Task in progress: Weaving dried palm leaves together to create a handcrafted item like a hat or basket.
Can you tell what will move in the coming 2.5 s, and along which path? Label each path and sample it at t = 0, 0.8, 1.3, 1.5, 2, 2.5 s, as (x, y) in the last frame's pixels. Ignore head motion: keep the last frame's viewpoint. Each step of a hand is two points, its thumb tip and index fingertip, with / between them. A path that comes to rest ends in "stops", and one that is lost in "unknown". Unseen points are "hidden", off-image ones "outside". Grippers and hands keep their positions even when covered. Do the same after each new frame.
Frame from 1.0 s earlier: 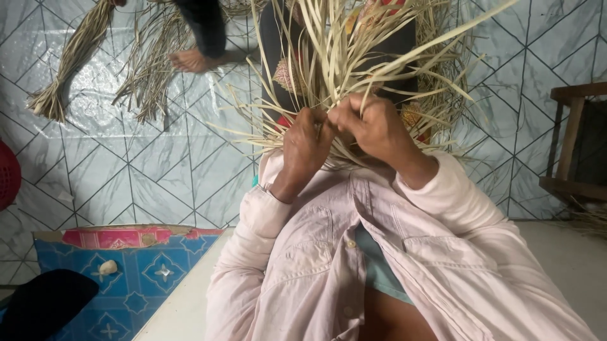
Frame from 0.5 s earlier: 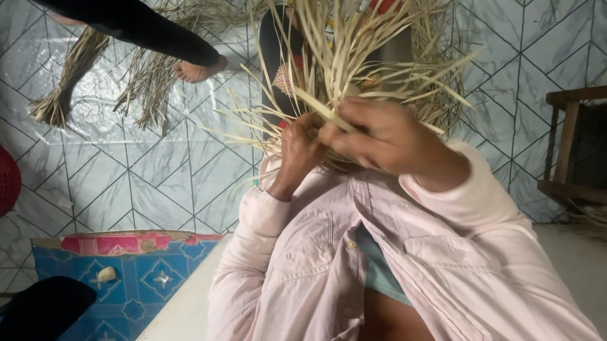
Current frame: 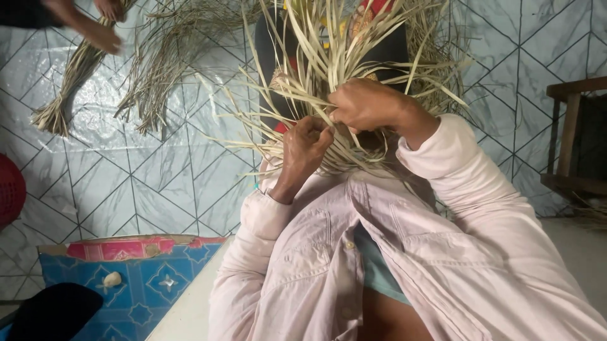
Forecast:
left hand: (332, 132)/(329, 131) (330, 121)/(327, 123) (334, 119)/(328, 126) (337, 119)/(332, 125) (337, 117)/(333, 124) (331, 120)/(330, 119)
right hand: (337, 117)/(348, 120) (327, 114)/(340, 111) (352, 148)/(358, 143) (362, 138)/(365, 135) (341, 137)/(357, 143) (357, 134)/(349, 123)

